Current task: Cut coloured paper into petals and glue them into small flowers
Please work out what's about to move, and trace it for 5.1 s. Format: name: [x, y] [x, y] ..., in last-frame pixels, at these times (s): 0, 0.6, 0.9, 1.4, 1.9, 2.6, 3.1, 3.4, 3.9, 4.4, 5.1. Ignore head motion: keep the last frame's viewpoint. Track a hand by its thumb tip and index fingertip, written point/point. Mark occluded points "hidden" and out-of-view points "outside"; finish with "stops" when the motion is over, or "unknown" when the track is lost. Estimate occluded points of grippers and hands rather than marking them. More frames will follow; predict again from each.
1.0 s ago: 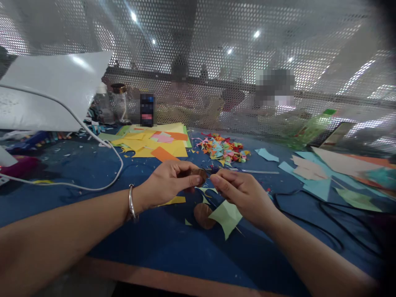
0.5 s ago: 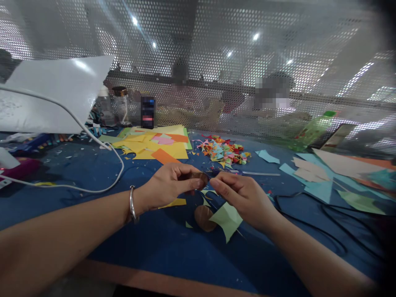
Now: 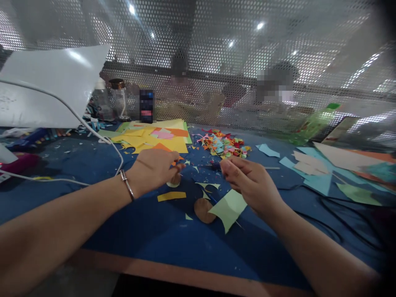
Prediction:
large wooden disc: [205, 210] [205, 210] [205, 210] [205, 210] [205, 210] [206, 211] [213, 180] [214, 177] [216, 173] [209, 172] [208, 172]
light green paper scrap: [229, 209] [229, 209] [243, 206] [199, 156] [152, 164] stops
orange paper piece: [163, 148] [163, 148] [163, 148] [163, 148] [167, 152] [171, 134] [195, 158] [203, 163] [208, 158] [206, 176] [205, 170]
small dark scissors: [215, 167] [220, 167] [220, 168] [226, 166] [216, 174] [211, 193] [225, 170] [228, 168] [229, 164] [225, 171] [225, 175]
left hand: [183, 168]/[177, 168] [224, 206]/[216, 201] [229, 209]/[226, 208] [172, 152]/[167, 155] [163, 151]/[160, 142] [165, 127]/[164, 124] [195, 149]/[192, 143] [204, 156]/[200, 150] [206, 162]/[211, 163] [203, 173]/[208, 176] [211, 172]/[211, 172]
right hand: [221, 162]/[229, 178] [226, 158]/[229, 171] [225, 159]/[229, 172] [229, 156]/[232, 170] [207, 177]/[219, 185] [203, 208]/[208, 199] [211, 179]/[223, 180] [210, 172]/[222, 175] [212, 170]/[224, 173] [210, 177]/[219, 175] [210, 181]/[216, 172]

